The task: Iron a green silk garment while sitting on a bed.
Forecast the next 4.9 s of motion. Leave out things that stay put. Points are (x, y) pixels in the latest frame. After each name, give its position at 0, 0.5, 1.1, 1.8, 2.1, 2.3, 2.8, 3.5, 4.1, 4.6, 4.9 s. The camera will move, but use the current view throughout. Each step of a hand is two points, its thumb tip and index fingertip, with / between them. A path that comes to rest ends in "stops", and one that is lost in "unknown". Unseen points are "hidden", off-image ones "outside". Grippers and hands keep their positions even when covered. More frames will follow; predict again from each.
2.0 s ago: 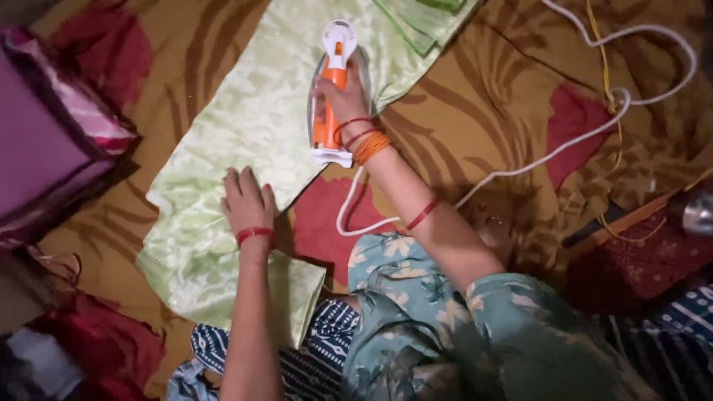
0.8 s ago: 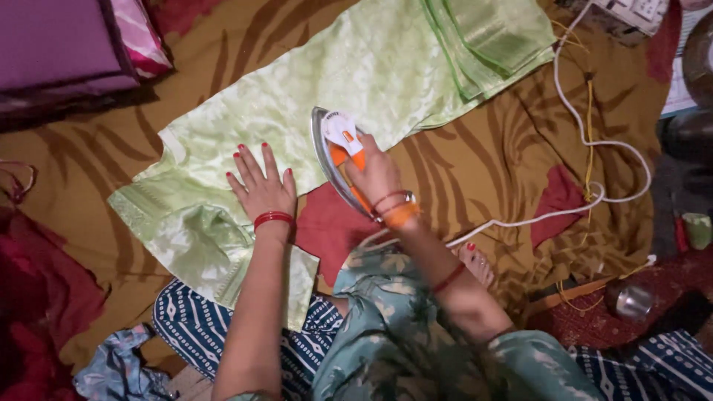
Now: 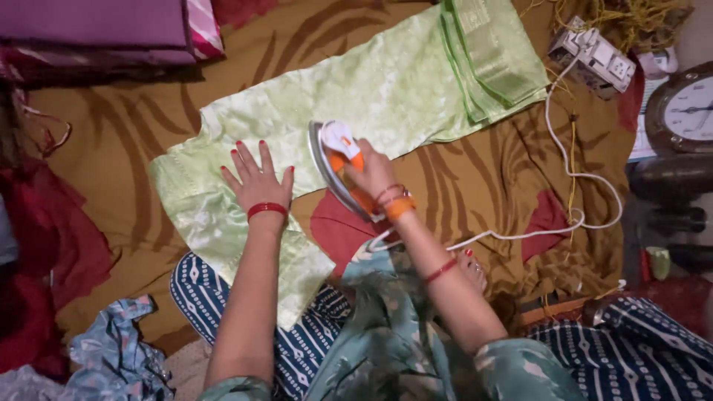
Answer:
orange and white electric iron: (344, 167) (316, 145) (322, 155) (249, 106) (235, 109) (231, 107) (211, 109) (197, 100) (196, 100) (188, 96) (207, 115)
light green silk garment: (312, 143) (312, 143) (312, 143) (287, 154) (289, 152) (289, 154) (282, 154) (274, 151) (268, 153) (267, 155) (267, 161)
left hand: (291, 169)/(260, 142) (285, 169)/(253, 143) (201, 154)/(165, 131) (167, 156)/(151, 153) (163, 158)/(150, 153) (153, 154)/(140, 142) (145, 154)/(144, 143) (140, 156)/(141, 145) (139, 157)/(136, 148) stops
right hand: (345, 164)/(354, 147) (319, 142)/(330, 125) (324, 159)/(329, 137) (250, 105)/(270, 86) (240, 110)/(254, 90) (232, 107)/(252, 88) (212, 108)/(230, 86) (192, 95)/(217, 80) (188, 98)/(212, 80) (178, 87)/(206, 74) (202, 112)/(227, 94)

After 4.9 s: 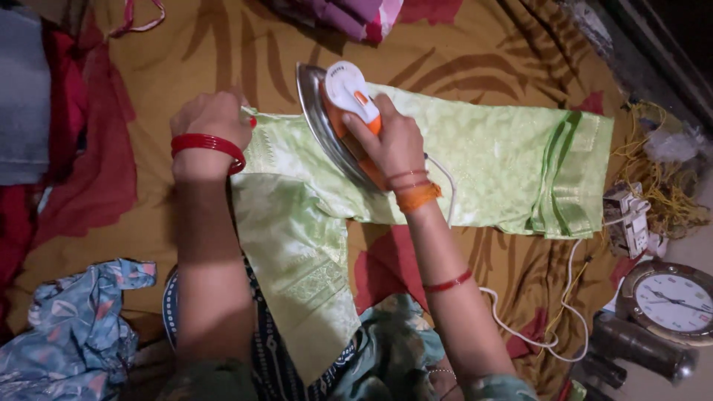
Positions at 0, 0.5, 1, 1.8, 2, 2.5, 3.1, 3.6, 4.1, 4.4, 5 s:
orange and white electric iron: (344, 121) (346, 93) (395, 211) (411, 191) (420, 187) (445, 159) (460, 145) (458, 193) (471, 168) (460, 200) (453, 174)
left hand: (238, 120)/(240, 105) (232, 119)/(233, 110) (221, 133)/(224, 123) (344, 183)/(345, 118) (346, 186)/(345, 119) (342, 184)/(344, 118) (342, 185)/(345, 121) (343, 186)/(345, 121) (343, 184)/(348, 121) stops
right hand: (346, 118)/(373, 113) (345, 84)/(372, 83) (403, 218)/(420, 215) (416, 186)/(434, 189) (428, 179)/(444, 188) (457, 144)/(469, 156) (474, 124)/(484, 132) (472, 177)/(481, 188) (486, 149)/(491, 156) (472, 190)/(480, 199) (468, 157)/(472, 167)

